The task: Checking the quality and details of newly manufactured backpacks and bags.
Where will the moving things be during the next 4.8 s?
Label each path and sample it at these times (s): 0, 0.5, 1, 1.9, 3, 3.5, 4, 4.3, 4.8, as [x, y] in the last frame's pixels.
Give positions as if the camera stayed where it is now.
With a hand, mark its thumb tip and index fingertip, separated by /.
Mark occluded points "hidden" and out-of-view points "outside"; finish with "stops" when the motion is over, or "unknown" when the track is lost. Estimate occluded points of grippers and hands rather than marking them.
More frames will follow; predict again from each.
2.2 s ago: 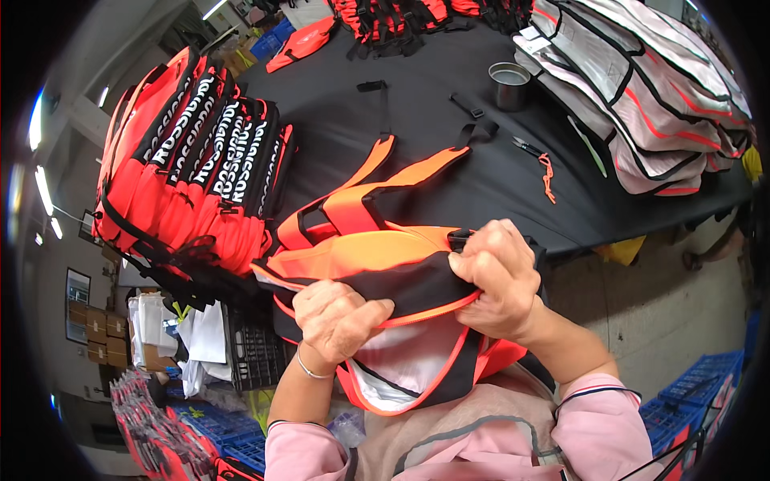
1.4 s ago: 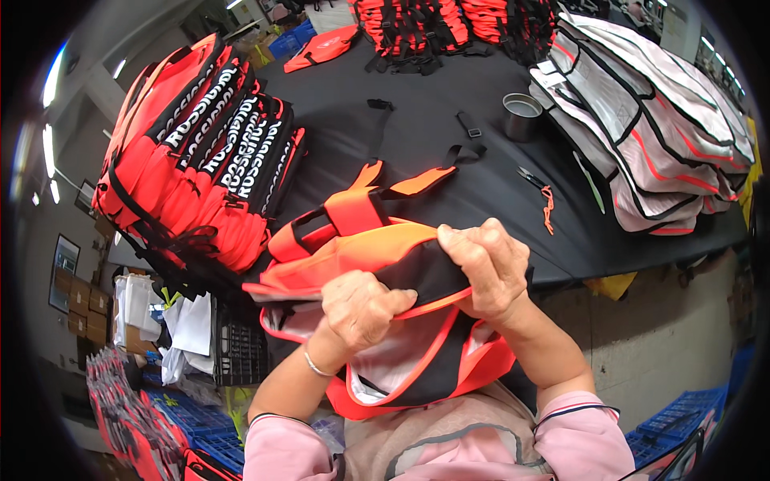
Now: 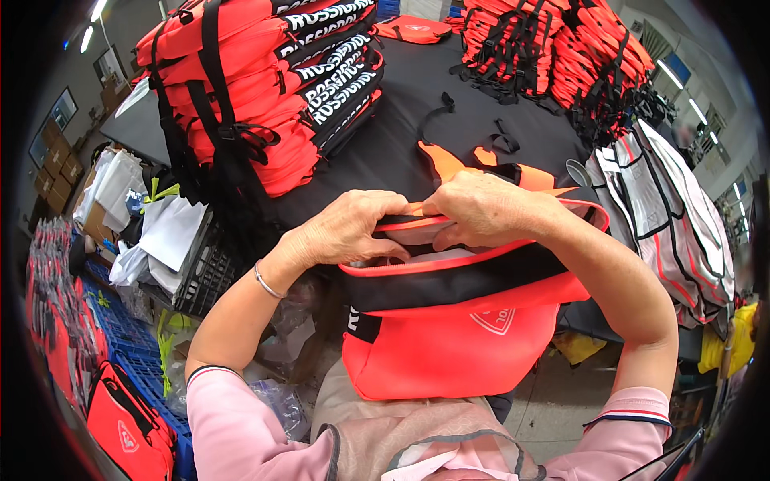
neon red Rossignol backpack: [455, 307] [460, 297] [483, 297] [473, 289] [452, 278] [552, 239] [424, 276] [409, 282] [446, 286]
left hand: [406, 253]/[414, 213] [389, 185]/[395, 179] [409, 202]/[424, 184] [365, 199]/[373, 186] [335, 319]/[321, 284] [405, 277]/[412, 261] [266, 236]/[312, 222] [317, 291]/[304, 260] [346, 269]/[315, 220]
right hand: [447, 242]/[443, 219] [453, 207]/[450, 199] [483, 202]/[486, 207] [541, 189]/[543, 189] [533, 319]/[545, 319] [644, 194]/[635, 180] [431, 157]/[442, 155] [495, 227]/[497, 224] [535, 262]/[541, 251]

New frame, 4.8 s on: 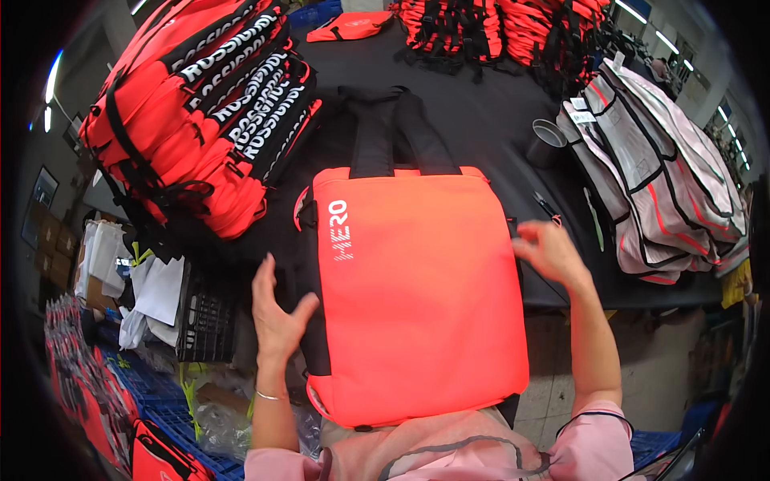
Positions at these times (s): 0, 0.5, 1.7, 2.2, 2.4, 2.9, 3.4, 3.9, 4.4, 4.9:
neon red Rossignol backpack: [415, 295] [422, 295] [437, 306] [437, 300] [435, 303] [437, 302] [441, 302] [441, 300] stops
thread snips with orange cord: [546, 207] [546, 207] [546, 207] [546, 207] [551, 213] [531, 217] [528, 219] [528, 220] [527, 217] [506, 221]
left hand: [311, 298]/[268, 256] [376, 170]/[354, 149] [476, 269]/[476, 231] [483, 272]/[479, 239] [490, 261]/[483, 248] [492, 236]/[492, 230] [486, 221]/[485, 219] [499, 228]/[495, 225] [485, 224]/[479, 226] [482, 222]/[478, 226]
right hand: [514, 246]/[521, 230] [437, 146]/[455, 136] [489, 255]/[486, 239] [548, 211]/[553, 205] [552, 212]/[554, 210] [507, 230]/[533, 207] [507, 232]/[532, 210] [507, 230]/[532, 210] [505, 230]/[531, 208] [512, 222]/[518, 212]

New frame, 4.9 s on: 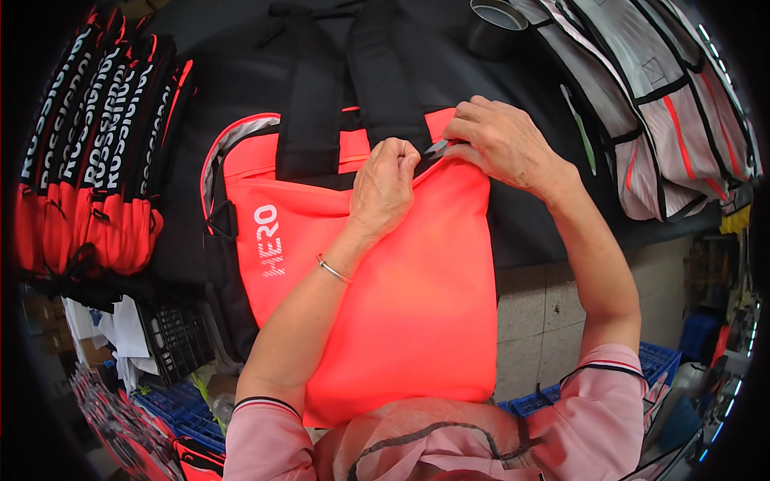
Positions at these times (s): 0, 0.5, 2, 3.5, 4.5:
thread snips with orange cord: [445, 146] [436, 152] [422, 137] [401, 164] [407, 160]
left hand: [409, 154]/[405, 160] [409, 157]/[407, 160] [380, 165]/[376, 163] [373, 173]/[366, 172] [319, 176]/[317, 165]
right hand: [452, 148]/[460, 133] [447, 153]/[453, 140] [418, 145]/[430, 129] [404, 170]/[412, 157] [406, 166]/[419, 152]

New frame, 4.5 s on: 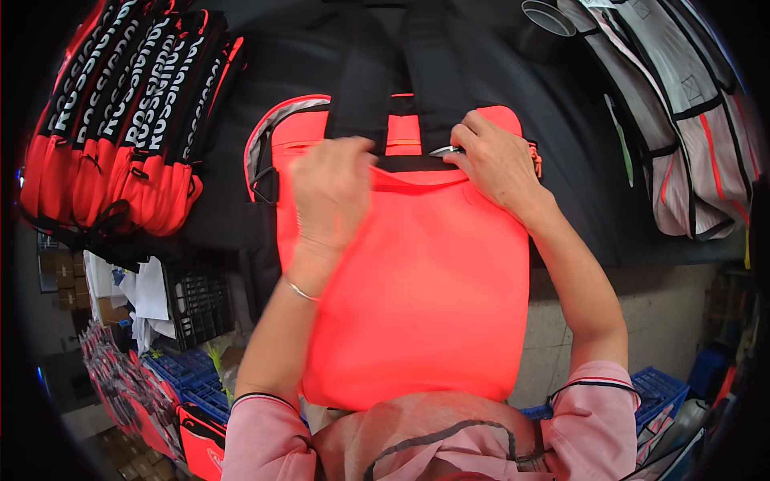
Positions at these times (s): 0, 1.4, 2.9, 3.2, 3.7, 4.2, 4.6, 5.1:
neon red Rossignol backpack: [399, 255] [385, 258] [374, 291] [374, 283] [378, 266] [381, 264] [374, 268] [387, 264]
thread snips with orange cord: [452, 150] [461, 112] [390, 131] [389, 124] [383, 146] [385, 148] [380, 146] [401, 104]
left hand: [365, 157]/[365, 147] [281, 216]/[252, 195] [326, 356]/[317, 317] [328, 349]/[309, 319] [301, 259]/[273, 233] [308, 259]/[282, 241] [311, 265]/[304, 257] [303, 269]/[297, 262]
right hand: [451, 157]/[464, 144] [442, 125]/[450, 105] [368, 132]/[374, 133] [369, 130]/[375, 130] [367, 144]/[372, 142] [369, 150]/[368, 144] [363, 149]/[365, 146] [378, 101]/[379, 104]

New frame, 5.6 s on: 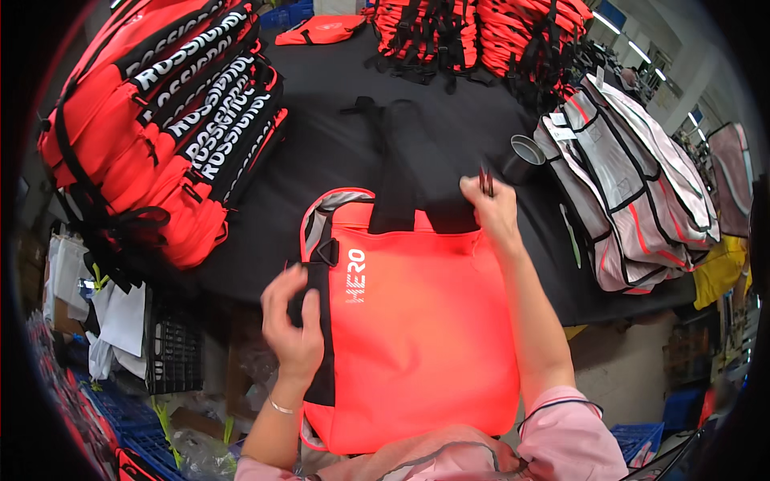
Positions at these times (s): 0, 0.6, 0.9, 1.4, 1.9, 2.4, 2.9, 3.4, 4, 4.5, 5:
neon red Rossignol backpack: [411, 327] [438, 354] [466, 354] [447, 344] [451, 335] [452, 329] [447, 328] [444, 328] [437, 329] stops
thread snips with orange cord: [486, 183] [472, 294] [522, 298] [506, 311] [538, 341] [522, 355] [516, 358] [514, 382] [483, 376] [442, 446] [499, 373]
left hand: [314, 295]/[299, 274] [394, 182]/[399, 182] [476, 321]/[481, 293] [464, 356]/[471, 333] [485, 353]/[492, 336] [483, 356]/[496, 345] [481, 357]/[493, 345] [460, 392]/[476, 388] [430, 376]/[445, 370] [448, 359]/[448, 361] [458, 374]/[461, 371]
right hand: [464, 182]/[470, 196] [453, 292]/[457, 288] [501, 292]/[506, 285] [478, 323]/[479, 323] [537, 339]/[525, 335] [518, 358]/[523, 353] [512, 360]/[514, 357] [498, 388]/[495, 395] [465, 375]/[462, 363] [430, 441]/[443, 416] [495, 381]/[510, 368]

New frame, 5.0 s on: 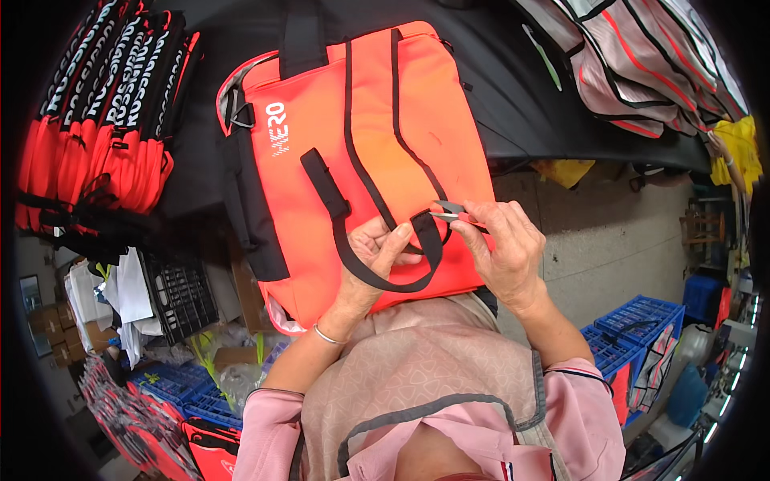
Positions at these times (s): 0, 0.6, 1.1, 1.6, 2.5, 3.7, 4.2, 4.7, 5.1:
thread snips with orange cord: [460, 214] [456, 214] [455, 215] [449, 219] [452, 217] [451, 222] [480, 209] [428, 205] [410, 200]
left hand: [408, 222]/[417, 218] [409, 227]/[416, 218] [410, 230]/[416, 224] [408, 225]/[420, 216] [413, 229]/[418, 234] stops
right hand: [457, 225]/[472, 206] [458, 223]/[468, 209] [457, 229]/[466, 208] [453, 220]/[449, 215] [453, 225]/[463, 212] [453, 230]/[468, 218] [461, 220]/[473, 197] [425, 210]/[423, 198] [403, 212]/[409, 203]

